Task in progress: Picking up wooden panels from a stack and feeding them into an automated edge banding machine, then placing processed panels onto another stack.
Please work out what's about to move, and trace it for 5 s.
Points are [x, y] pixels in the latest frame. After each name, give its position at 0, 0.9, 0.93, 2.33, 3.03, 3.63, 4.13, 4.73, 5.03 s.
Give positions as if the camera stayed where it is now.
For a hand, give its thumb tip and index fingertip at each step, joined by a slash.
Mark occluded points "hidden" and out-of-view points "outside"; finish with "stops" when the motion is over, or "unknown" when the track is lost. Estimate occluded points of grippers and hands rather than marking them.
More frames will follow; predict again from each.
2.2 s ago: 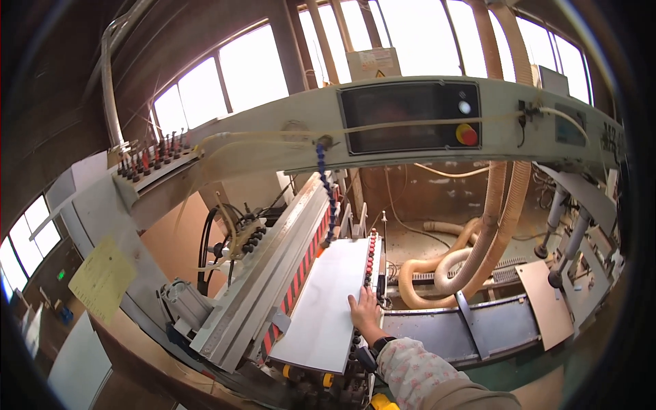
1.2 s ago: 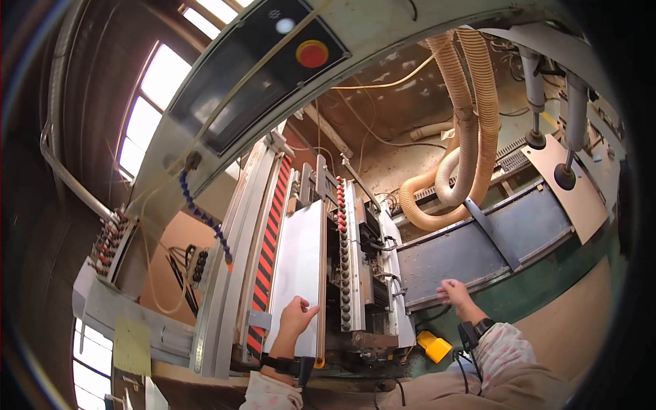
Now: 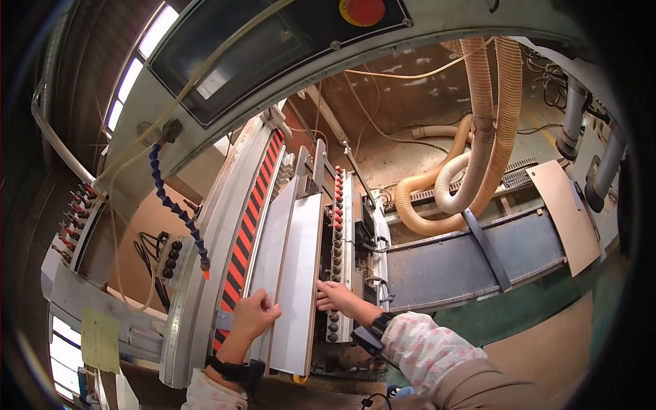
white laminated wooden panel: [299, 285] [400, 291] [404, 289] [415, 274] outside outside outside stops
white laminated wooden panel: [271, 261] [274, 259] [275, 259] [289, 290] stops
left hand: [278, 307]/[265, 307] [290, 304]/[282, 304] [289, 303]/[282, 302] [332, 372]/[338, 365] outside outside outside outside outside
right hand: [317, 284]/[314, 291] [437, 305]/[431, 292] [441, 303]/[436, 291] [459, 286]/[450, 280] outside outside outside outside outside

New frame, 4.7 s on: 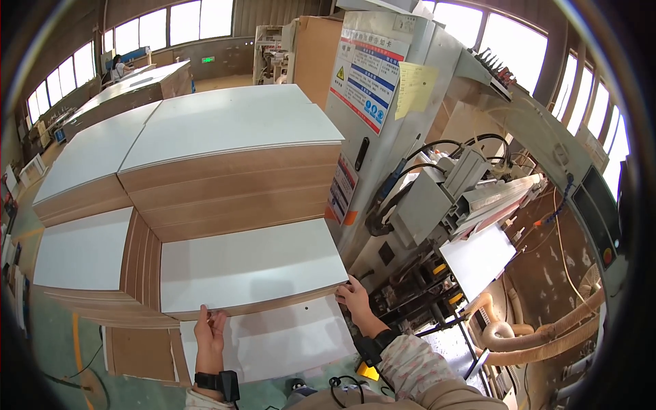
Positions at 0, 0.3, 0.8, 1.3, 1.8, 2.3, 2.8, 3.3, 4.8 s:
white laminated wooden panel: [251, 266] [252, 268] [264, 273] [296, 289] [418, 304] [464, 281] [477, 254] stops
left hand: [201, 308]/[210, 311] [204, 304]/[212, 309] [200, 310]/[205, 307] [189, 358]/[183, 345] [291, 351]/[272, 353] [397, 322]/[381, 325] [425, 285]/[413, 289] [441, 281]/[429, 281] [454, 271]/[447, 271]
right hand: [340, 289]/[341, 277] [345, 290]/[343, 285] [347, 293]/[343, 289] [350, 302]/[343, 296] [464, 331]/[453, 327] [498, 295]/[491, 290] [487, 267]/[492, 276] [496, 263]/[497, 267] [437, 230]/[429, 224]

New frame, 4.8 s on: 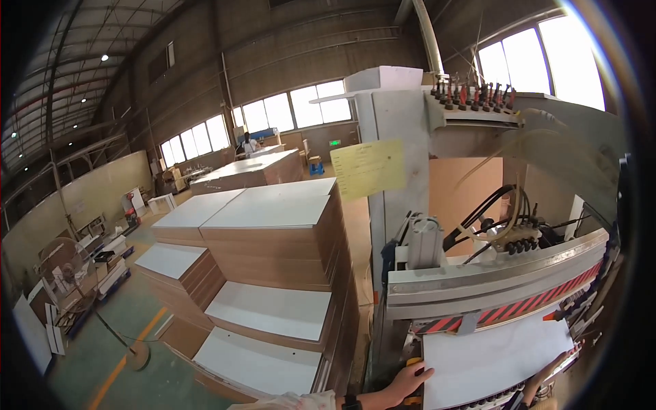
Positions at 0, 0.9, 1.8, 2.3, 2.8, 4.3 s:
white laminated wooden panel: [492, 361] [493, 363] [499, 367] [499, 367] [499, 367] [516, 331]
left hand: [434, 371]/[434, 370] [413, 385]/[422, 377] unknown
right hand: [454, 323]/[453, 315] [504, 389]/[515, 394] outside outside outside [518, 376]/[504, 372]

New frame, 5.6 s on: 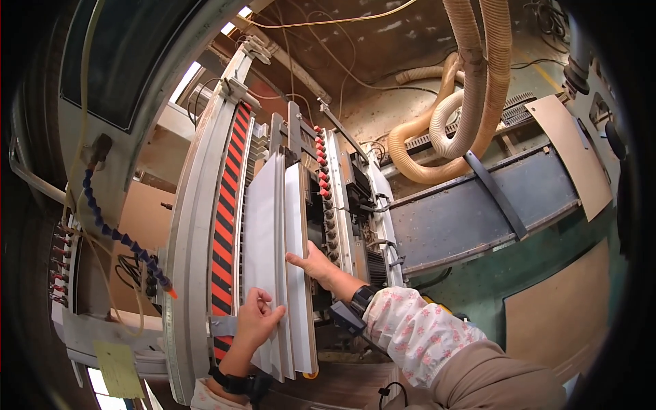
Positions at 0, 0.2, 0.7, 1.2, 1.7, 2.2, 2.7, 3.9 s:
white laminated wooden panel: [295, 272] [284, 268] [287, 269] [277, 270] [348, 274] [425, 248] [438, 245] outside
white laminated wooden panel: [258, 266] [243, 267] [252, 262] [241, 263] [263, 243] [285, 266] [286, 264] [303, 207]
left hand: [280, 309]/[266, 303] [257, 307]/[243, 302] [262, 307]/[250, 300] [248, 307]/[235, 299] [270, 306]/[258, 295] [312, 315]/[305, 301] [318, 307]/[308, 285] outside
right hand: [286, 255]/[296, 243] [286, 255]/[297, 243] [284, 256]/[297, 245] [287, 246]/[293, 247] [390, 265]/[385, 253] [492, 244]/[472, 231] [506, 245]/[487, 230] [355, 409]/[350, 394]

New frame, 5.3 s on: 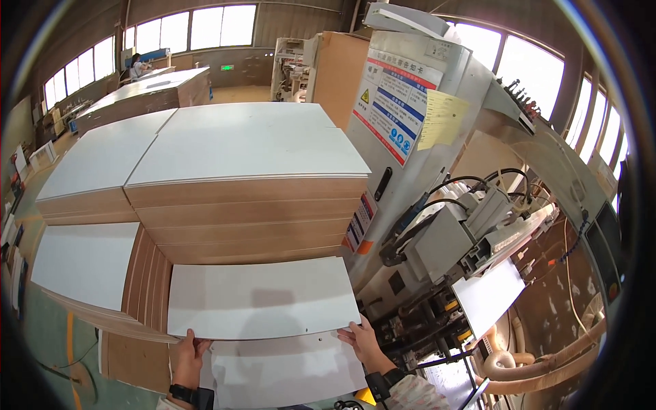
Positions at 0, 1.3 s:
white laminated wooden panel: [261, 299] [463, 314]
left hand: [189, 331]/[198, 331] [417, 353]/[405, 350]
right hand: [352, 324]/[352, 316] [499, 330]/[497, 327]

